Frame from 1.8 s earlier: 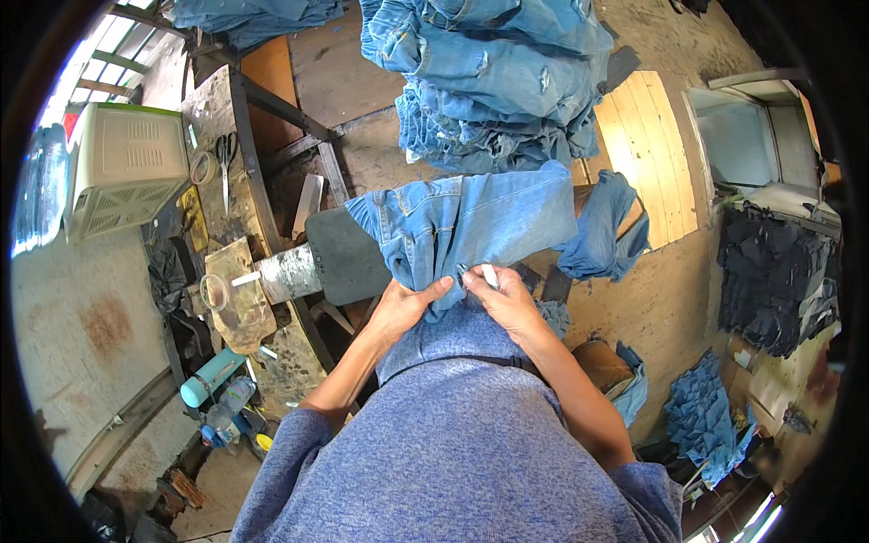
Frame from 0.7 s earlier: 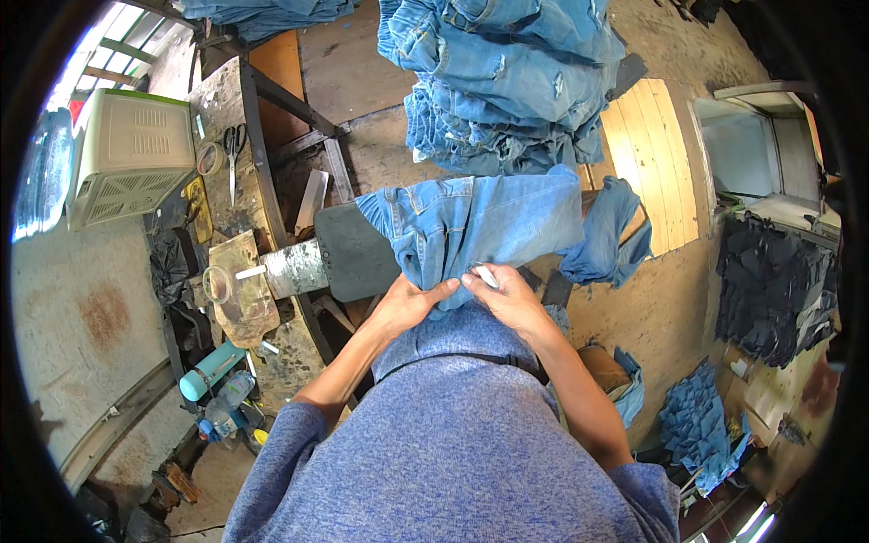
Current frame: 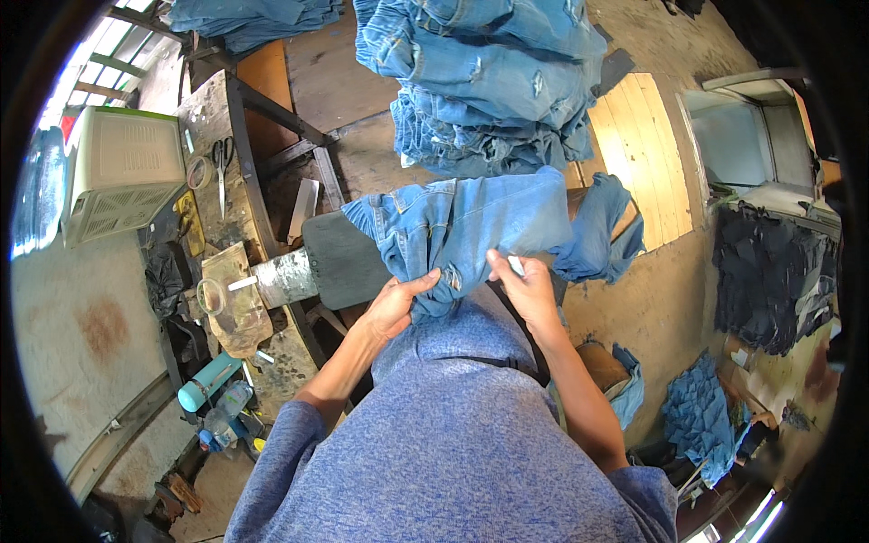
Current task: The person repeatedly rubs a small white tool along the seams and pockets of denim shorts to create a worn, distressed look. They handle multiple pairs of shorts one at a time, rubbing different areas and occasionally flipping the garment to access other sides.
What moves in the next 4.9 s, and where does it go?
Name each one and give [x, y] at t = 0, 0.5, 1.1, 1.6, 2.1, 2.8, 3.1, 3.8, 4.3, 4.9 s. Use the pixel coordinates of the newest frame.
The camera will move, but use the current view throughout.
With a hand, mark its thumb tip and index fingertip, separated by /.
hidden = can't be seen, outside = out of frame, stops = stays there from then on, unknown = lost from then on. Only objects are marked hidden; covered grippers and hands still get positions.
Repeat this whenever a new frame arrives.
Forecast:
blue denim pants with elastic waistband: [459, 231] [466, 232] [466, 232] [465, 232] [465, 228] [492, 215] [500, 213] [513, 212] [506, 211] [504, 210]
small white hand tool: [516, 266] [507, 277] [508, 273] [481, 290] [475, 305] [590, 238] [562, 227] [559, 251] [555, 243] [556, 240]
left hand: [436, 270]/[443, 261] [459, 291]/[459, 281] [453, 290]/[456, 281] [442, 313]/[444, 278] [434, 321]/[446, 284] [498, 243]/[477, 221] [525, 234]/[516, 236] [523, 242]/[517, 238] stops
right hand: [489, 254]/[493, 277] [485, 267]/[496, 285] [485, 266]/[494, 281] [479, 296]/[490, 290] [471, 305]/[475, 298] [567, 228]/[568, 245] [541, 214]/[547, 241] [537, 244]/[536, 249] [534, 239]/[528, 244] [537, 238]/[533, 241]

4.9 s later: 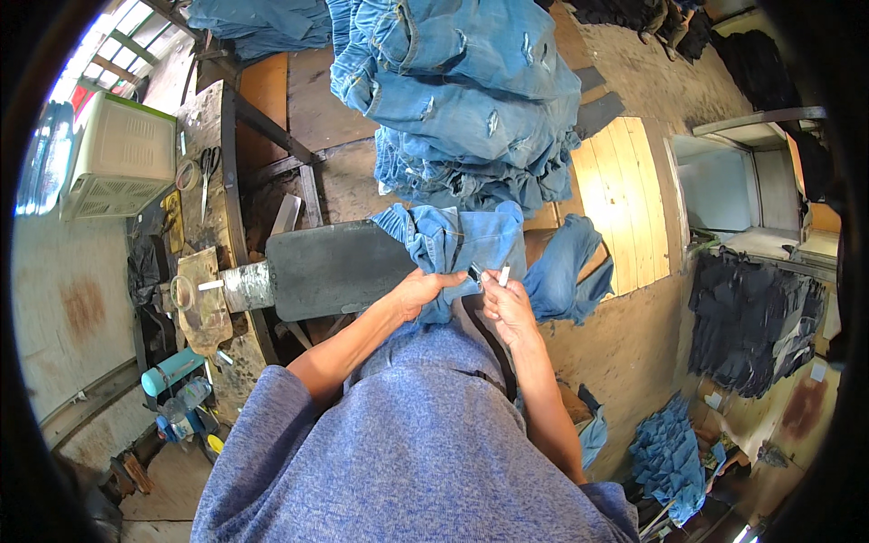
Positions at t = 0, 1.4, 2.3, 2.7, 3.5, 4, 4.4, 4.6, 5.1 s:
blue denim pants with elastic waistband: [455, 244] [456, 238] [452, 246] [450, 245] [437, 254] [516, 231] [463, 240] [432, 240] [407, 260]
small white hand tool: [504, 277] [498, 269] [496, 272] [507, 268] [535, 267] [580, 263] [441, 284] [394, 281] [525, 276]
left hand: [465, 274]/[465, 271] [464, 278]/[463, 265] [447, 295]/[458, 275] [444, 294]/[456, 275] [392, 327]/[394, 290] [505, 198]/[522, 209] [399, 202]/[422, 205] [331, 213]/[371, 210] [310, 284]/[289, 254]
right hand: [484, 273]/[481, 276] [475, 268]/[478, 275] [486, 273]/[494, 272] [492, 272]/[501, 271] [517, 253]/[520, 265] [555, 250]/[566, 258] [444, 298]/[457, 287] [383, 296]/[398, 290] [548, 247]/[511, 252]

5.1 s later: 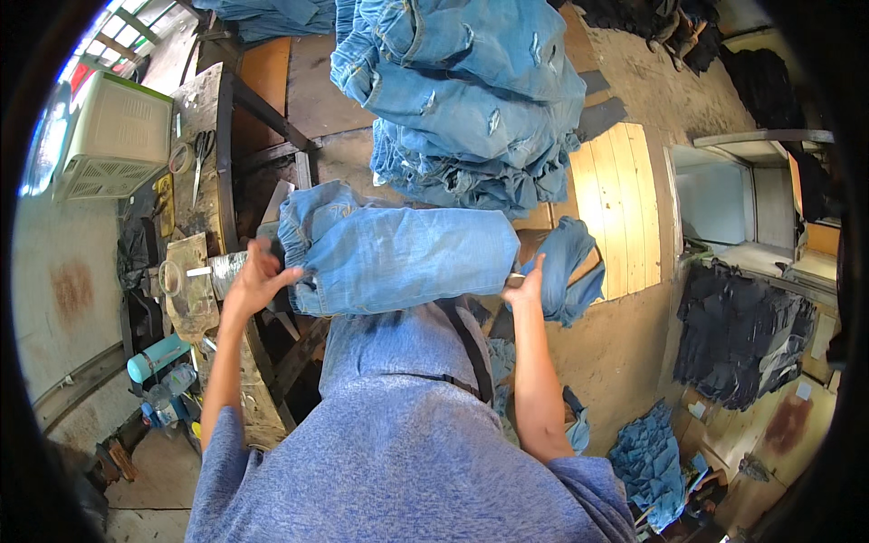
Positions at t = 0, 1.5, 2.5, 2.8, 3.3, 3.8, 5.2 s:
blue denim pants with elastic waistband: [398, 255] [458, 256] [384, 251] stops
small white hand tool: [516, 277] [663, 270] [438, 246] [440, 271] [439, 265] [438, 271] [451, 276]
left hand: [299, 275]/[279, 244] [448, 283]/[446, 240] [435, 210]/[421, 207] stops
right hand: [541, 249]/[503, 252] [643, 247]/[645, 271] [437, 234]/[438, 224] [438, 263]/[439, 253] [439, 261]/[439, 251] [440, 267]/[438, 258] [444, 270]/[447, 264]

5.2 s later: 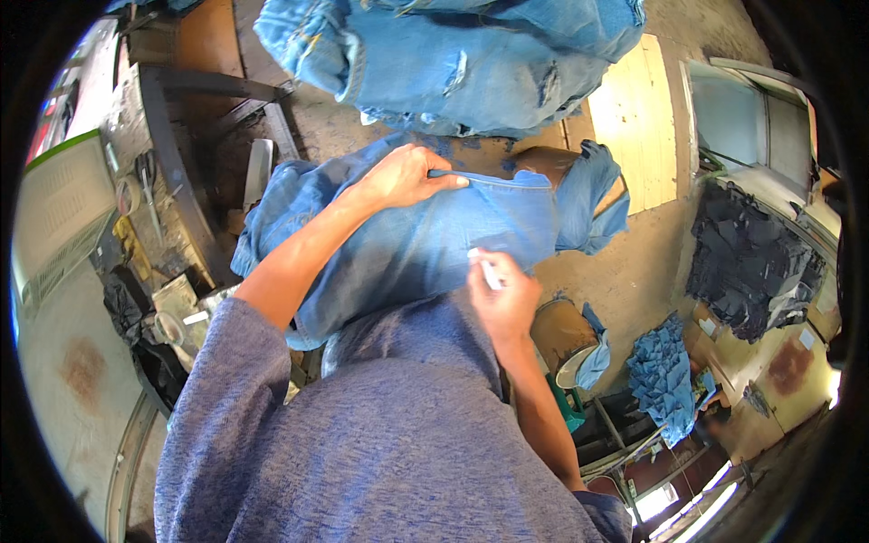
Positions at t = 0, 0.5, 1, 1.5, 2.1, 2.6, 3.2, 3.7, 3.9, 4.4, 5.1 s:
blue denim pants with elastic waistband: [407, 242] [392, 246] [382, 246] [389, 242] [389, 244] [391, 243] [389, 246] [388, 246] [389, 246] [382, 254] [365, 243]
small white hand tool: [487, 271] [448, 284] [416, 248] [423, 262] [429, 275] [427, 263] [421, 264] [421, 268] [424, 268] [407, 304] [345, 287]
left hand: [458, 186]/[433, 185] [437, 176]/[398, 195] [448, 173]/[413, 186] [446, 166]/[412, 182] [445, 166]/[418, 180] [445, 167]/[420, 178] [447, 163]/[418, 178] [448, 164]/[420, 177] [445, 165]/[419, 178] [353, 240]/[351, 205] [328, 203]/[309, 202]
right hand: [479, 264]/[482, 257] [437, 273]/[440, 264] [415, 243]/[414, 232] [417, 248]/[416, 241] [423, 260]/[421, 253] [418, 252]/[417, 247] [413, 252]/[413, 246] [414, 255]/[414, 252] [413, 257]/[414, 254] [397, 292]/[399, 285] [343, 273]/[342, 269]

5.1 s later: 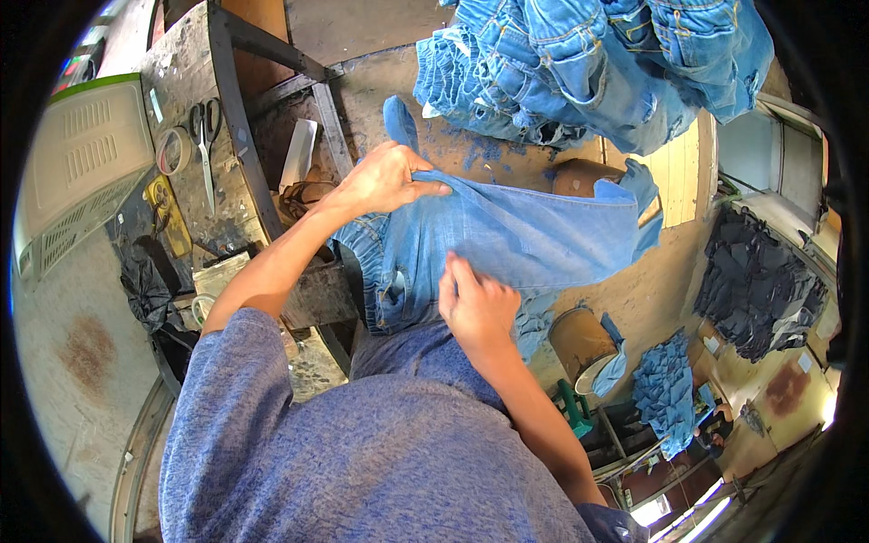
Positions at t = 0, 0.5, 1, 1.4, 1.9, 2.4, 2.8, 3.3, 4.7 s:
blue denim pants with elastic waistband: [478, 238] [477, 238] [475, 240] [476, 239] [483, 234] [485, 247] [485, 257] [492, 266] [487, 274]
small white hand tool: [455, 281] [455, 282] [457, 291] [457, 293] [478, 274] [495, 258] [553, 267] [516, 299] [499, 313]
left hand: [442, 191]/[416, 187] [440, 191]/[440, 183] [438, 192]/[441, 182] [439, 192]/[442, 182] [434, 187]/[428, 172] [434, 280]/[434, 265] [407, 287]/[358, 282] [459, 328]/[449, 292] [459, 328]/[454, 297]
right hand: [454, 266]/[453, 262] [453, 272]/[453, 263] [453, 277]/[453, 270] [450, 278]/[451, 274] [466, 271]/[476, 258] [490, 242]/[504, 256] [535, 261]/[532, 255] [485, 305]/[479, 303] [474, 322]/[474, 329]

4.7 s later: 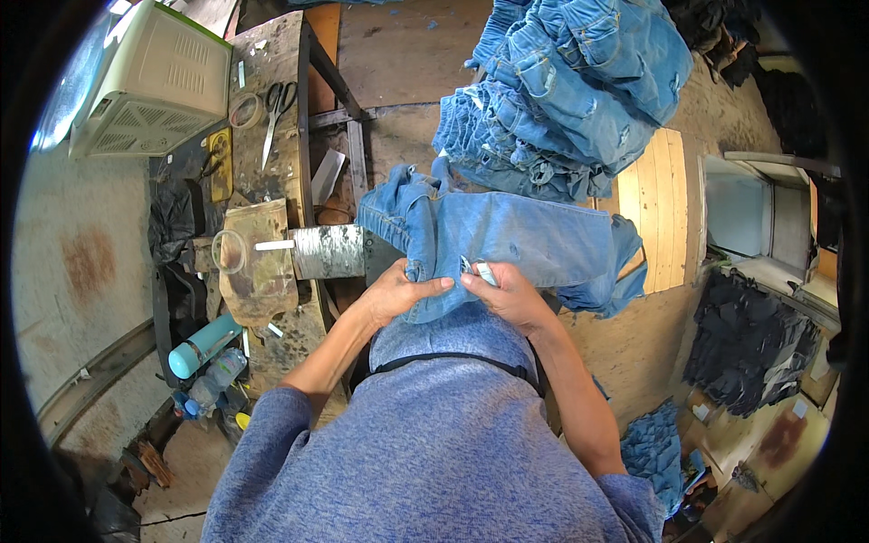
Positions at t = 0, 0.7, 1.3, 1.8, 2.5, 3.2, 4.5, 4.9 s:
blue denim pants with elastic waistband: [478, 242] [476, 242] [483, 242] [482, 244] [505, 243] [501, 236] stops
small white hand tool: [486, 274] [488, 273] [481, 292] [485, 282] [598, 256] [547, 247] [537, 265] [525, 264]
left hand: [450, 286]/[448, 269] [450, 294]/[450, 268] [423, 315]/[436, 275] [420, 317]/[435, 282] [461, 218]/[475, 229] [481, 263]/[478, 251] [497, 270]/[490, 250] [494, 270]/[489, 254]
right hand: [463, 278]/[463, 289] [465, 281]/[471, 290] [478, 294]/[487, 288] [482, 286]/[491, 282] [580, 241]/[583, 251] [533, 237]/[537, 256] [510, 261]/[509, 267] [506, 259]/[505, 269]

